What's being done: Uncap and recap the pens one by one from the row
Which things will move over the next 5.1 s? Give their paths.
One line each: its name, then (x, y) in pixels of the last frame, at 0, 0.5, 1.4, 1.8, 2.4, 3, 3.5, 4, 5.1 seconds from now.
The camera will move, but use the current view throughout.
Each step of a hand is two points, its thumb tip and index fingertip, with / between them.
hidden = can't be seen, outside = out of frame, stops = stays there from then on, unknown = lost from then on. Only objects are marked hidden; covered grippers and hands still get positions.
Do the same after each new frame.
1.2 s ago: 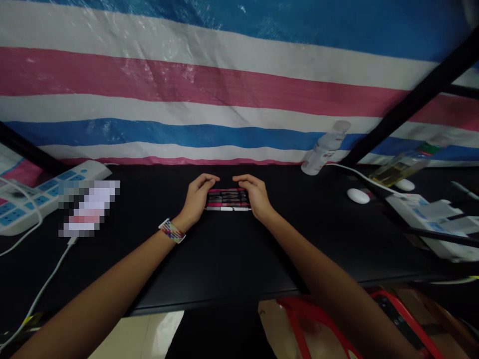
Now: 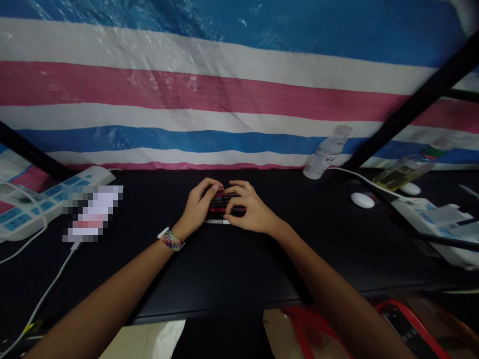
white pen: (220, 221) (234, 202) (227, 188) (227, 183) (225, 182) (236, 180) (243, 180) (247, 179) (225, 187)
left hand: (218, 184)/(222, 188) (225, 192)/(225, 197) (212, 179)/(212, 196) (216, 182)/(217, 180) (218, 185)/(216, 183) (210, 180)/(209, 177) (207, 178)/(208, 183) (206, 175)/(206, 187) (213, 178)/(211, 196)
right hand: (225, 217)/(229, 219) (230, 202)/(231, 204) (240, 185)/(240, 183) (244, 181)/(243, 180) (244, 180)/(243, 179) (250, 178)/(248, 177) (257, 178)/(254, 177) (263, 177)/(261, 176) (242, 183)/(243, 181)

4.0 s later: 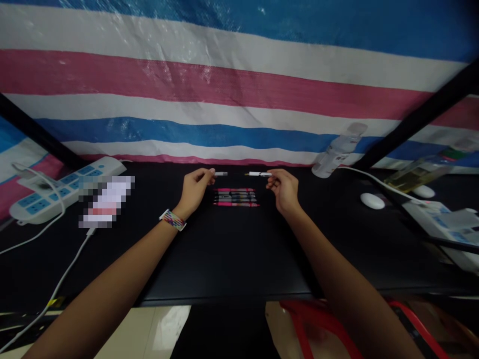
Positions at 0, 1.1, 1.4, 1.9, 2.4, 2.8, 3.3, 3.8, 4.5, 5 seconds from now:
white pen: (257, 174) (236, 180) (236, 179) (233, 177) (233, 179) (234, 179) (234, 179) (236, 179) (236, 178) (239, 176)
left hand: (215, 168)/(214, 180) (222, 171)/(219, 189) (224, 174)/(221, 181) (227, 177)/(223, 177) (226, 174)/(219, 184) (228, 180)/(228, 179) (229, 182)/(228, 178) (224, 176)/(226, 172) (225, 177)/(226, 180) (227, 178)/(227, 174)
right hand: (272, 173)/(269, 172) (251, 177)/(251, 175) (251, 177)/(250, 176) (250, 178)/(250, 177) (250, 179)/(250, 176) (251, 176)/(250, 176) (252, 176)/(250, 176) (251, 176)/(251, 176) (252, 176)/(252, 175) (263, 172)/(250, 170)

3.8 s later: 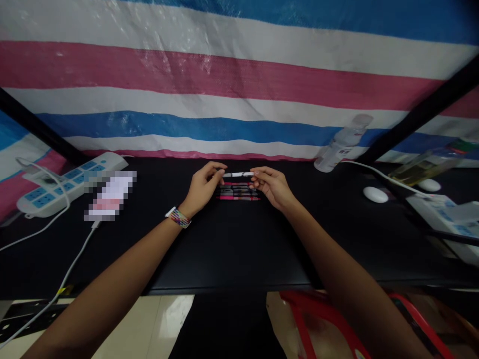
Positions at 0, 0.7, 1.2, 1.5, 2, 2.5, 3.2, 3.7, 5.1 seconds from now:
white pen: (237, 175) (238, 174) (242, 171) (245, 170) (245, 169) (252, 168) (254, 168) (252, 169) (238, 180)
left hand: (225, 171)/(227, 167) (227, 173)/(227, 176) (228, 173)/(228, 169) (228, 173)/(227, 169) (230, 175)/(229, 170) (231, 176)/(230, 171) (232, 178)/(231, 172) (231, 177)/(230, 171) (224, 180)/(226, 181)
right hand: (252, 171)/(252, 171) (253, 171)/(253, 170) (264, 167)/(251, 165) (264, 166)/(253, 164) (261, 166)/(256, 161) (265, 159)/(262, 158) (267, 160)/(257, 160) (263, 161)/(259, 158) (253, 181)/(245, 179)

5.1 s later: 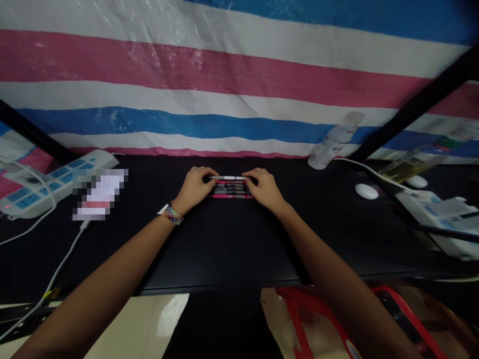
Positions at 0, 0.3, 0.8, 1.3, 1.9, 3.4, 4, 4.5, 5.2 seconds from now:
pink pen: (231, 196) (231, 196) (231, 196) (231, 196) (231, 196) (232, 172) stops
left hand: (218, 178)/(220, 179) (218, 178)/(220, 180) (217, 175)/(221, 175) (220, 167)/(225, 168) (211, 165)/(218, 169) (218, 170)/(220, 172) (218, 169)/(219, 174) (216, 164)/(217, 177) (216, 164)/(214, 180)
right hand: (247, 179)/(239, 177) (247, 180)/(239, 178) (248, 179)/(240, 176) (243, 174)/(236, 170) (228, 193)/(227, 201) (244, 171)/(245, 170) (242, 172)/(243, 171) (245, 170)/(245, 168) (247, 168)/(247, 168)

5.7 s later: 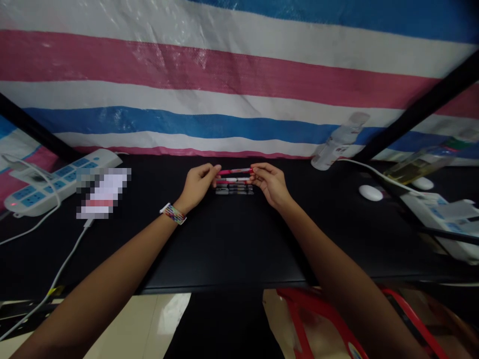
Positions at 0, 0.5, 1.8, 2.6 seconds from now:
left hand: (222, 165)/(218, 176) (220, 165)/(217, 178) (218, 166)/(213, 181) (221, 168)/(221, 163)

